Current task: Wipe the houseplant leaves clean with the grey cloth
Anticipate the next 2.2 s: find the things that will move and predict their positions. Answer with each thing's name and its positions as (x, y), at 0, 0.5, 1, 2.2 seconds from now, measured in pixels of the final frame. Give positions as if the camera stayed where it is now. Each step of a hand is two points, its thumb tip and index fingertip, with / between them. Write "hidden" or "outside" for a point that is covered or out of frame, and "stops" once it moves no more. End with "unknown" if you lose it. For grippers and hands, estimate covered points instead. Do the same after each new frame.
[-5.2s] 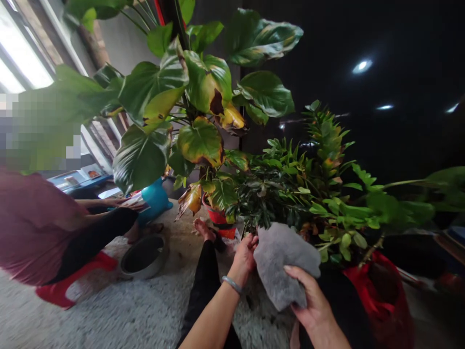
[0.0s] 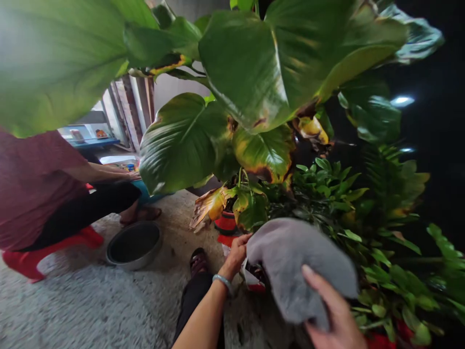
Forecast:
grey cloth: (302, 267) (281, 329) (400, 321) (417, 272)
left hand: (257, 243)/(258, 240) (256, 253)/(258, 240) (266, 241)/(260, 234) (267, 241)/(256, 244)
right hand: (300, 301)/(314, 276) (287, 345)/(293, 331) outside/(440, 328) (404, 287)/(397, 280)

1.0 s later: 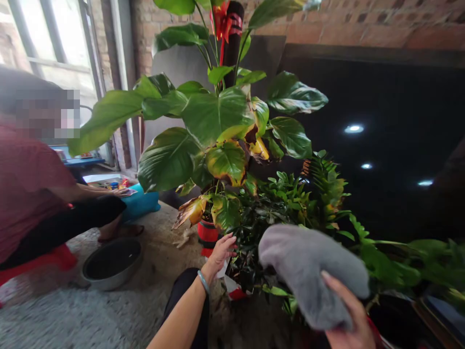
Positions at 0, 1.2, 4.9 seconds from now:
grey cloth: (312, 271) (322, 238) hidden
right hand: (328, 288)/(333, 271) (313, 248)/(315, 248) unknown

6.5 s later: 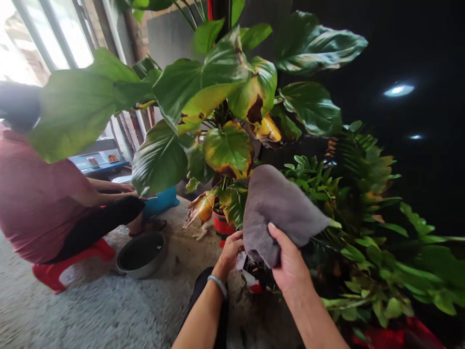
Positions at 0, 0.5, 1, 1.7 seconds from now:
grey cloth: (278, 211) (290, 214) (289, 232) (307, 261)
right hand: (270, 231)/(272, 227) (280, 236)/(281, 229) (284, 248)/(286, 238) (302, 267)/(304, 264)

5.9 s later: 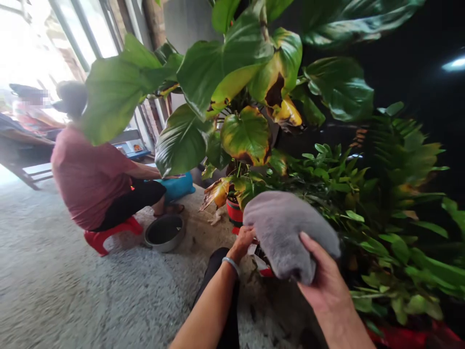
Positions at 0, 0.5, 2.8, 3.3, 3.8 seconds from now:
grey cloth: (289, 233) (276, 281) (318, 298) (280, 283) (280, 264)
right hand: (293, 236)/(293, 232) (277, 295)/(275, 296) (330, 291)/(319, 298) (287, 270)/(275, 268) (279, 253)/(277, 252)

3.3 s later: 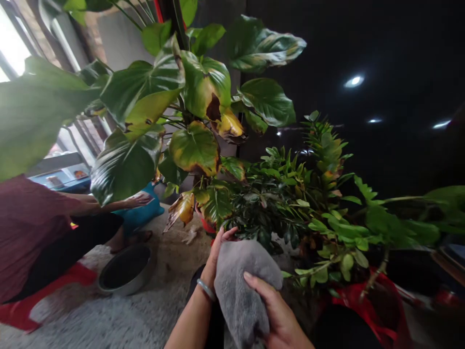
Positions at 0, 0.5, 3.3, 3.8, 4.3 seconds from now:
grey cloth: (243, 286) (246, 267) (318, 220) (325, 261) (300, 256)
left hand: (226, 225)/(238, 229) (217, 224)/(231, 225) (200, 260)/(197, 261) (230, 232)/(235, 232) (235, 233)/(241, 227)
right hand: (247, 271)/(240, 273) (243, 256)/(244, 255) (319, 240)/(313, 230) (331, 256)/(335, 246) (306, 279)/(314, 256)

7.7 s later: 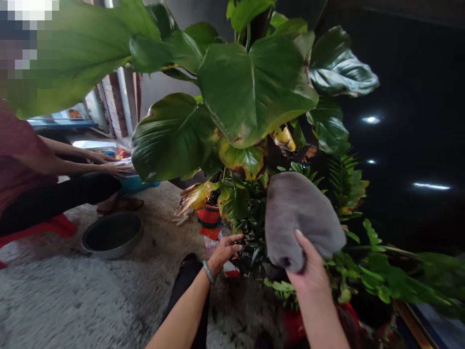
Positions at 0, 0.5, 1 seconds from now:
grey cloth: (299, 219) (320, 238) (309, 270)
right hand: (292, 236)/(294, 231) (310, 260)/(317, 250) (313, 292)/(318, 274)

